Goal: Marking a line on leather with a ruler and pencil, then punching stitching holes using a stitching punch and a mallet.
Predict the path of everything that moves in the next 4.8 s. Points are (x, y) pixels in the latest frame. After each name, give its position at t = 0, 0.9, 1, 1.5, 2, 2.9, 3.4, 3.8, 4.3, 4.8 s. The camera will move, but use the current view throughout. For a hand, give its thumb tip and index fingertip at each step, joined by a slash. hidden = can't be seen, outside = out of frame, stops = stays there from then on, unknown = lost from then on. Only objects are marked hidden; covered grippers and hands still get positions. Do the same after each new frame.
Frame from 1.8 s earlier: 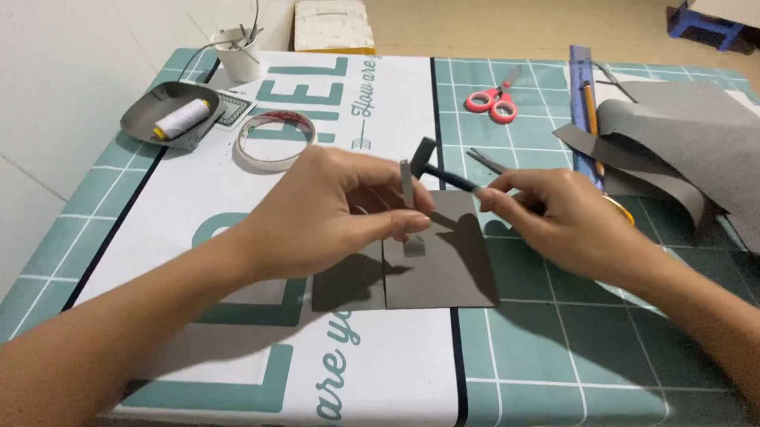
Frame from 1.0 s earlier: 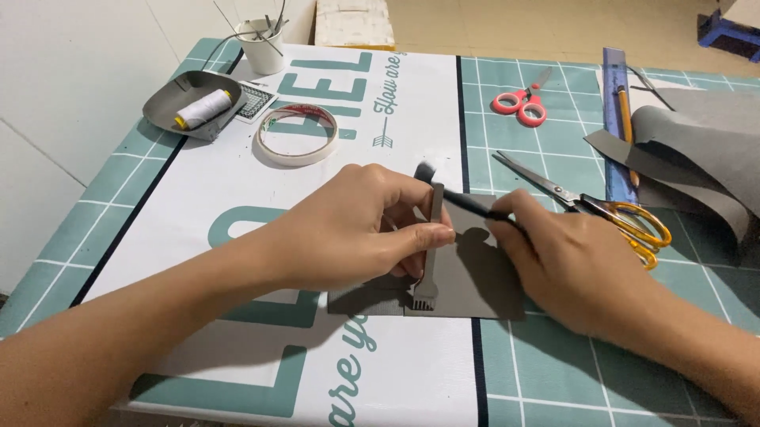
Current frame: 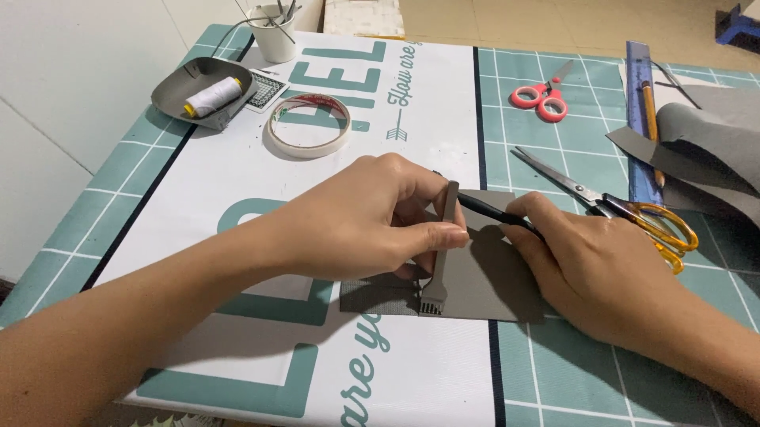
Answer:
metal stitching punch: (442, 251) (445, 252) (448, 250) (467, 209) (463, 212) (328, 174) hidden hidden hidden hidden
small black mallet: (495, 215) (497, 228) (496, 231) (504, 197) (500, 194) (599, 132) (584, 158) stops
gray rectangular leather piece: (454, 268) (454, 268) (455, 267) (464, 243) (463, 252) (446, 217) (450, 219) (439, 228) (435, 220) (430, 216)
blue plastic ruler: (641, 125) (641, 125) (641, 125) (641, 125) (641, 125) (641, 125) (641, 125) (641, 125) (641, 125) (661, 78)
orange pencil: (652, 130) (652, 130) (652, 130) (652, 130) (652, 130) (652, 130) (652, 130) (646, 111) (625, 112) (611, 124)
left hand: (465, 235)/(453, 255) (470, 240)/(455, 255) (473, 237)/(451, 255) (480, 225)/(453, 224) (472, 240)/(466, 228) (342, 178)/(359, 148) (440, 276)/(459, 171) (398, 268)/(452, 213) (429, 225)/(455, 175) (425, 227)/(445, 165)
right hand: (514, 235)/(519, 224) (486, 331)/(472, 233) (487, 325)/(465, 241) (481, 281)/(481, 202) (484, 282)/(481, 203) (612, 148)/(589, 118) (702, 97)/(683, 95) (614, 135)/(661, 149) (594, 154)/(635, 164) (610, 121)/(652, 106)

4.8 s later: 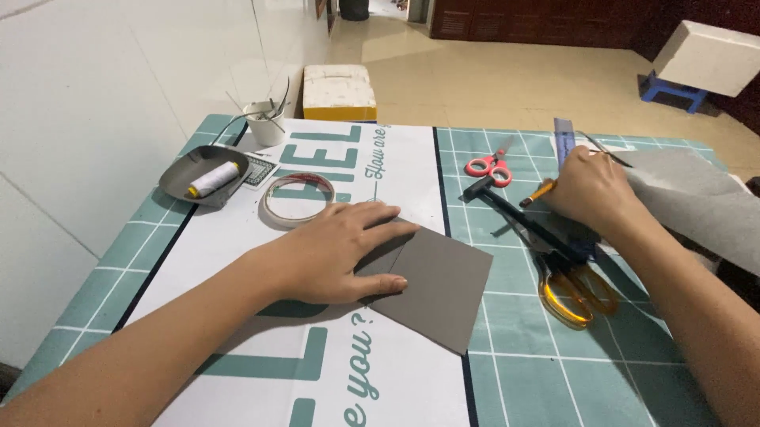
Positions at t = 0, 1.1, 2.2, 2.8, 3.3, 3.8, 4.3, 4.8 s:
gray rectangular leather piece: (406, 273) (408, 318) (435, 318) (428, 320) stops
blue plastic ruler: (568, 160) (600, 128) (464, 282) (461, 277) (461, 283) stops
orange pencil: (544, 190) (640, 141) (568, 231) (577, 209) (573, 216) (579, 233) stops
left hand: (402, 284)/(415, 230) (367, 276)/(356, 304) (488, 319)/(433, 233) (472, 350)/(458, 248) stops
right hand: (545, 185)/(575, 173) (607, 96)/(642, 106) (506, 185)/(490, 220) (474, 208)/(495, 242) (460, 223)/(492, 252) (458, 233)/(493, 255) stops

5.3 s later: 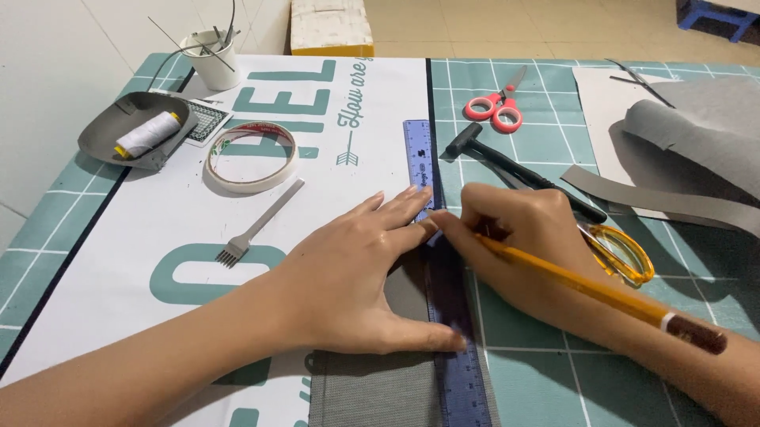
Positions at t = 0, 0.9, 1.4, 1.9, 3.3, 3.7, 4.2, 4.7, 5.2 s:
orange pencil: (588, 285) (578, 171) (563, 192) (620, 199) (576, 197) (602, 176) (613, 182) (623, 219) (588, 195)
right hand: (437, 219)/(487, 240) (447, 238)/(505, 268) (443, 275)/(513, 287) (458, 181)/(481, 223) (436, 268)/(512, 287) (448, 226)/(499, 280) (449, 189)/(484, 225) (457, 213)/(510, 241) (453, 268)/(522, 281)

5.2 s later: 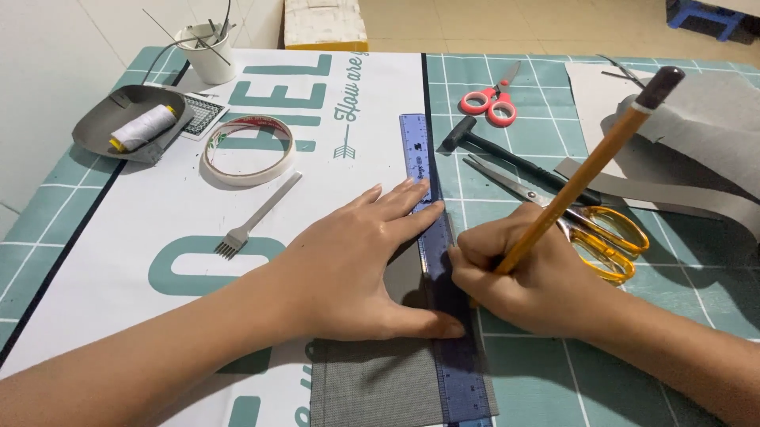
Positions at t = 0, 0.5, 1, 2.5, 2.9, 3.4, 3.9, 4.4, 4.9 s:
gray rectangular leather piece: (404, 299) (404, 299) (404, 299) (329, 324) (331, 295) (358, 283) stops
blue plastic ruler: (439, 267) (434, 267) (378, 269) (401, 279) (398, 268) (401, 273) (409, 269) stops
orange pencil: (579, 184) (633, 153) (711, 95) (501, 298) (486, 300) (626, 226) (601, 187) (600, 185) (565, 211)
left hand: (454, 338)/(443, 204) (449, 338)/(437, 204) (380, 249)/(345, 206) (363, 295)/(321, 222) (381, 237)/(389, 194) (410, 319)/(411, 197) (419, 345)/(411, 193) stops
right hand: (449, 257)/(516, 269) (495, 146)/(512, 199) (592, 59)/(586, 98) (429, 264)/(429, 210) (412, 288)/(412, 193) (531, 144)/(478, 189) (509, 142)/(498, 185) (490, 173)/(499, 185) (446, 202)/(468, 217)

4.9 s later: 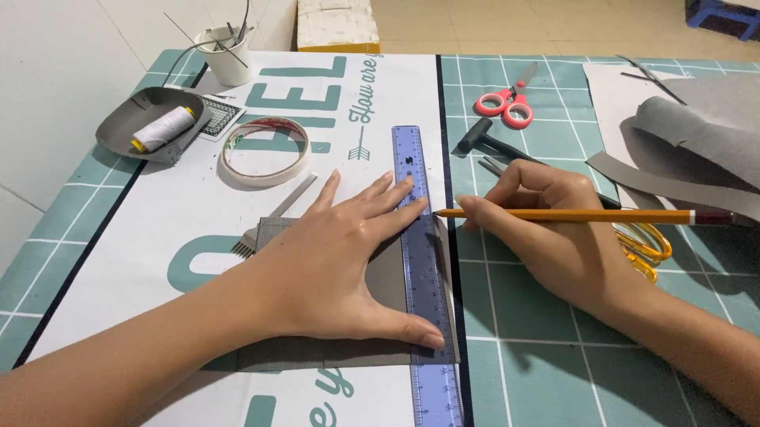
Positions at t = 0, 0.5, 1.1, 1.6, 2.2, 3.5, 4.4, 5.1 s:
gray rectangular leather piece: (373, 285) (373, 285) (373, 285) (373, 285) (373, 285) (373, 285) (373, 285) (346, 290)
blue plastic ruler: (423, 272) (423, 271) (422, 270) (422, 270) (422, 270) (422, 269) (424, 269) (377, 279)
orange pencil: (584, 215) (590, 220) (610, 261) (609, 254) (595, 213) (578, 269) (581, 245) (557, 253)
left hand: (435, 348)/(429, 196) (435, 350)/(430, 195) (435, 352)/(430, 197) (436, 351)/(429, 196) (436, 348)/(428, 197) (436, 349)/(429, 198) (436, 353)/(430, 197) (335, 254)/(313, 236)
right hand: (462, 204)/(484, 220) (462, 205)/(489, 225) (468, 219)/(493, 264) (465, 264)/(514, 322) (473, 183)/(480, 214) (456, 213)/(480, 244) (459, 267)/(502, 330) (471, 208)/(445, 201)

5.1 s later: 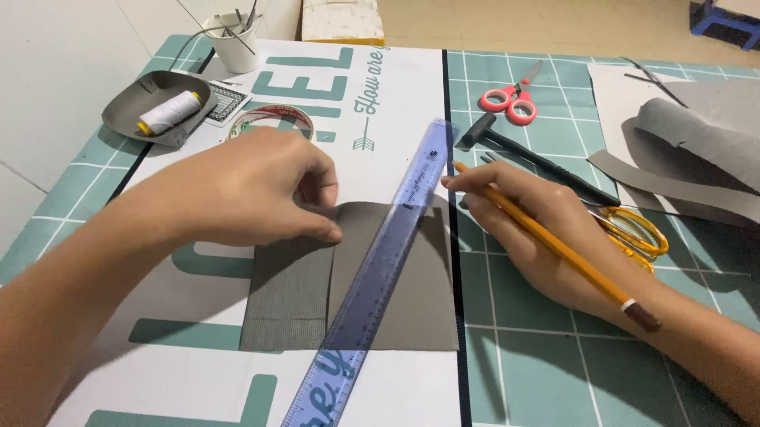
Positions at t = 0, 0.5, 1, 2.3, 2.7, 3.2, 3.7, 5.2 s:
gray rectangular leather piece: (348, 275) (370, 251) (376, 226) (388, 271) (396, 248) stops
blue plastic ruler: (378, 267) (458, 264) (477, 270) (452, 291) (456, 287) (459, 281) stops
orange pencil: (556, 246) (495, 258) (508, 265) (488, 274) (592, 187) (583, 192) (579, 199) (635, 171)
left hand: (338, 240)/(316, 223) (372, 157)/(393, 95) (338, 162)/(351, 100) (428, 222)/(415, 164) (468, 292)/(417, 176) stops
right hand: (473, 199)/(447, 193) (428, 276)/(426, 192) (446, 272)/(417, 199) (419, 232)/(417, 185) (496, 148)/(497, 167) (460, 177)/(478, 196) (453, 185)/(478, 206) (555, 118)/(522, 181)

